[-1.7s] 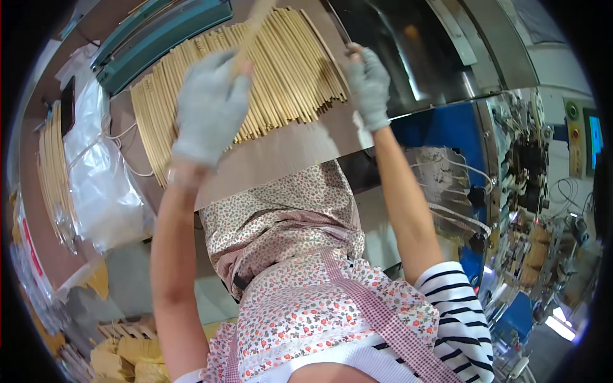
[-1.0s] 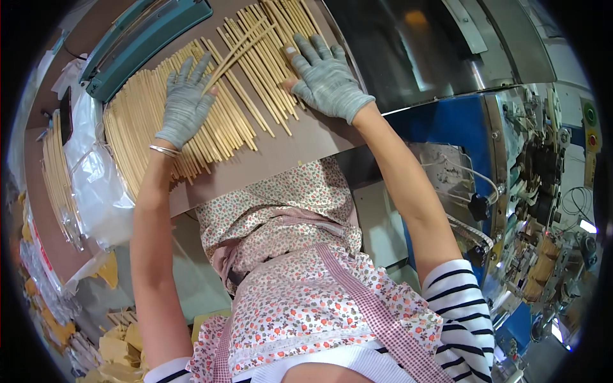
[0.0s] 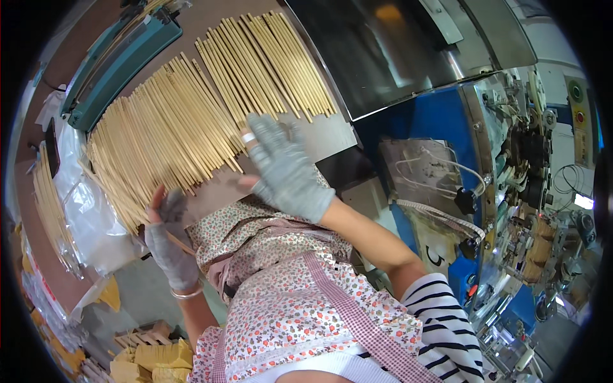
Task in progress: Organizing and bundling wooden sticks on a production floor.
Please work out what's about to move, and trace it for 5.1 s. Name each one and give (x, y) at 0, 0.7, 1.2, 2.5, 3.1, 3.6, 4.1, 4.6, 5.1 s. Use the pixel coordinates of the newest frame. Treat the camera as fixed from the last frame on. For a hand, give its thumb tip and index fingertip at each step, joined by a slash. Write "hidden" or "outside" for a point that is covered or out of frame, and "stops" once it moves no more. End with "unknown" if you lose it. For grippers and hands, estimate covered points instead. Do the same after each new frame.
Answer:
small bundle of wooden sticks: (139, 213) (185, 188) (182, 188) (153, 212) (161, 209) (164, 210) (165, 206) (166, 220) (145, 238)
spread-out row of wooden sticks: (209, 113) (205, 114) (203, 114) (203, 114) (199, 116) (193, 118) (187, 125) stops
left hand: (148, 215)/(161, 186) (201, 198)/(224, 190) (194, 186)/(214, 168) (160, 209)/(172, 195) (170, 215)/(181, 201) (168, 214)/(181, 200) (172, 211)/(183, 192) (174, 221)/(182, 201) (149, 233)/(153, 218)
right hand: (249, 174)/(254, 127) (315, 111)/(322, 108) (253, 217)/(256, 211) (229, 211)/(220, 186) unknown

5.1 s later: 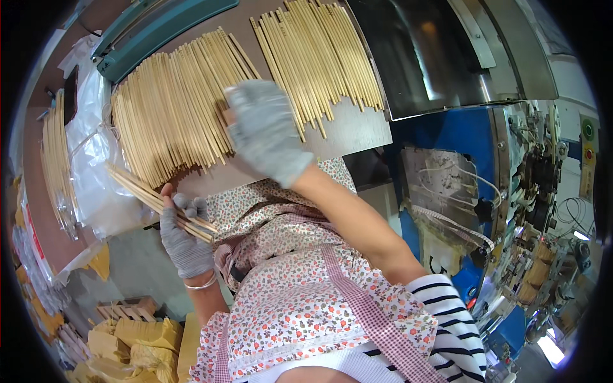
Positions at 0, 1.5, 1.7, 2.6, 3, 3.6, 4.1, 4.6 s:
small bundle of wooden sticks: (159, 203) (176, 186) (181, 183) (185, 181) (188, 187) (191, 188) (190, 182) (193, 130)
single wooden stick: hidden hidden hidden hidden hidden (254, 82) (239, 78) hidden
left hand: (165, 199)/(172, 184) (183, 189)/(193, 174) (190, 187)/(201, 172) (190, 184)/(202, 170) (195, 192)/(206, 176) (200, 191)/(210, 176) (204, 183)/(216, 167) (209, 140)/(225, 130)
right hand: (237, 117)/(240, 89) (220, 122)/(226, 74) (236, 131)/(247, 72) (311, 175)/(315, 171) (299, 164)/(298, 153) (278, 138)/(286, 133) (282, 150)/(290, 144) (241, 43)/(245, 40)

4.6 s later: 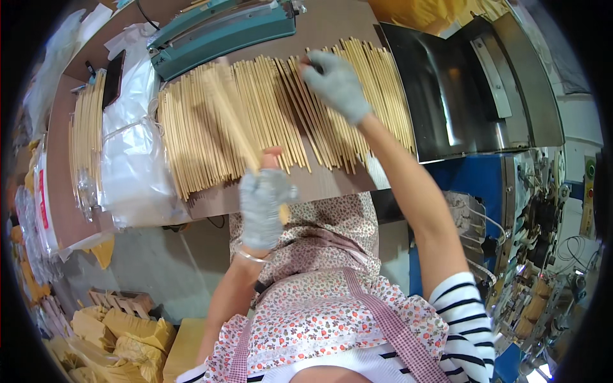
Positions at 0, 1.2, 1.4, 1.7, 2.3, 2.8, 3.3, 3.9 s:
small bundle of wooden sticks: (247, 146) (240, 176) (230, 189) (226, 189) (237, 189) (246, 184) (257, 182) (248, 188)
spread-out row of wooden sticks: (283, 115) (309, 114) (305, 105) (294, 116) stops
left hand: (263, 158)/(276, 152) (250, 181)/(265, 177) (240, 190)/(253, 185) (236, 193)/(247, 188) (247, 192)/(263, 187) (256, 186)/(270, 182) (264, 181)/(276, 175) (255, 190)/(267, 185)
right hand: (297, 73)/(300, 70) (343, 168)/(363, 129) (291, 140)/(322, 102) (338, 154)/(357, 128) (343, 152)/(345, 143) (350, 148)/(357, 146) (301, 204)/(306, 193) (300, 227)/(308, 175)

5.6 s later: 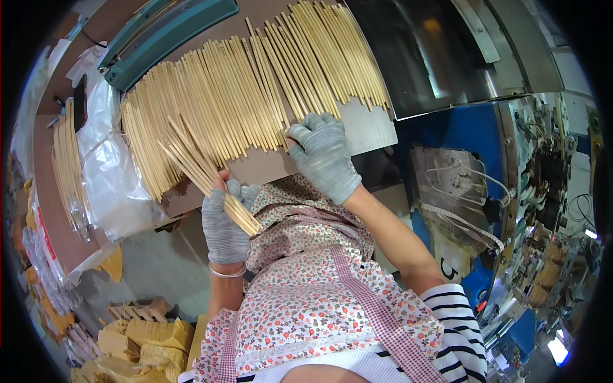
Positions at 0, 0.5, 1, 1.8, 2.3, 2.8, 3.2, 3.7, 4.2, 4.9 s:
small bundle of wooden sticks: (211, 180) (208, 182) (209, 185) (208, 183) (207, 185) (208, 181) (209, 185) (206, 190) (189, 220) (184, 218)
spread-out row of wooden sticks: (251, 94) (251, 94) (248, 88) (269, 83) (251, 87) (252, 88) (247, 91) stops
left hand: (217, 183)/(229, 174) (216, 184)/(228, 176) (217, 181)/(229, 172) (212, 184)/(224, 174) (212, 186)/(223, 178) (215, 182)/(226, 175) (216, 185)/(227, 177) (210, 192)/(222, 182) (194, 217)/(202, 209) (191, 218)/(198, 207)
right hand: (294, 141)/(295, 133) (295, 126)/(299, 120) (321, 87)/(346, 58) (295, 193)/(308, 138) (328, 100)/(365, 73) (334, 131)/(367, 98) (327, 150)/(356, 117) (306, 194)/(302, 177) (229, 226)/(224, 175) (255, 101)/(254, 64)

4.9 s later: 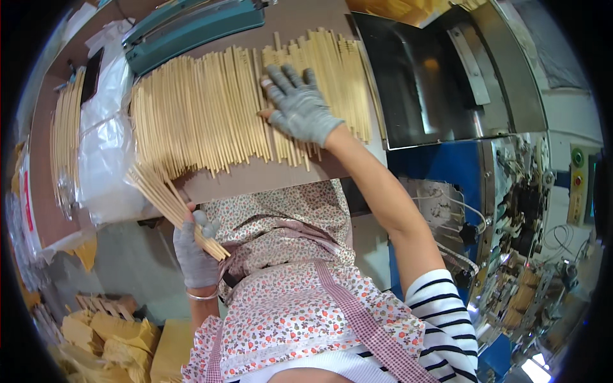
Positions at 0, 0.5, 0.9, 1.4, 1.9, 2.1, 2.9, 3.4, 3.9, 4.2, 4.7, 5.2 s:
small bundle of wooden sticks: (177, 213) (184, 209) (186, 208) (188, 205) (184, 211) (184, 207) (178, 215) (180, 215) (179, 213) (177, 214) (183, 216) (183, 216)
left hand: (185, 214)/(193, 205) (192, 208)/(199, 199) (195, 208)/(203, 199) (196, 206)/(205, 198) (194, 210)/(203, 199) (193, 207)/(201, 191) (185, 215)/(193, 200) (186, 213)/(195, 201) (184, 214)/(193, 203) (185, 210)/(194, 200) (190, 214)/(199, 204) (191, 215)/(200, 202)
right hand: (263, 113)/(267, 78) (241, 143)/(242, 99) (259, 153)/(259, 107) (284, 177)/(275, 162) (317, 196)/(312, 187) (304, 213)/(304, 206) (289, 199)/(279, 187) (251, 154)/(249, 126) (253, 145)/(247, 100) (272, 127)/(266, 90) (274, 120)/(265, 87) (288, 104)/(285, 73)

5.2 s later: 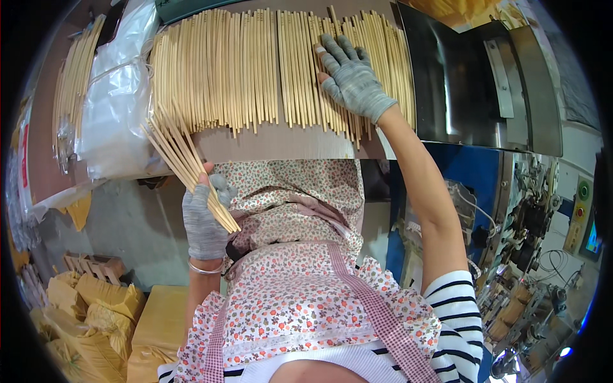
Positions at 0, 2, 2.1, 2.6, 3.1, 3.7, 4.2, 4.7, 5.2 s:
small bundle of wooden sticks: (193, 176) (201, 162) (201, 161) (197, 164) (149, 176) (166, 173) (172, 178) (169, 181) (174, 184)
left hand: (202, 176)/(213, 163) (210, 169)/(222, 158) (212, 168)/(225, 158) (209, 165)/(220, 156) (159, 175)/(163, 161) (176, 172)/(181, 160) (179, 176)/(186, 163) (177, 181)/(184, 169) (180, 182)/(185, 169)
right hand: (321, 76)/(323, 45) (318, 100)/(326, 97) (316, 98)/(326, 96) (286, 135)/(290, 134) (231, 65)/(225, 37) (299, 59)/(296, 20) (294, 73)/(294, 37) (258, 45)/(257, 11) (254, 90)/(240, 62)

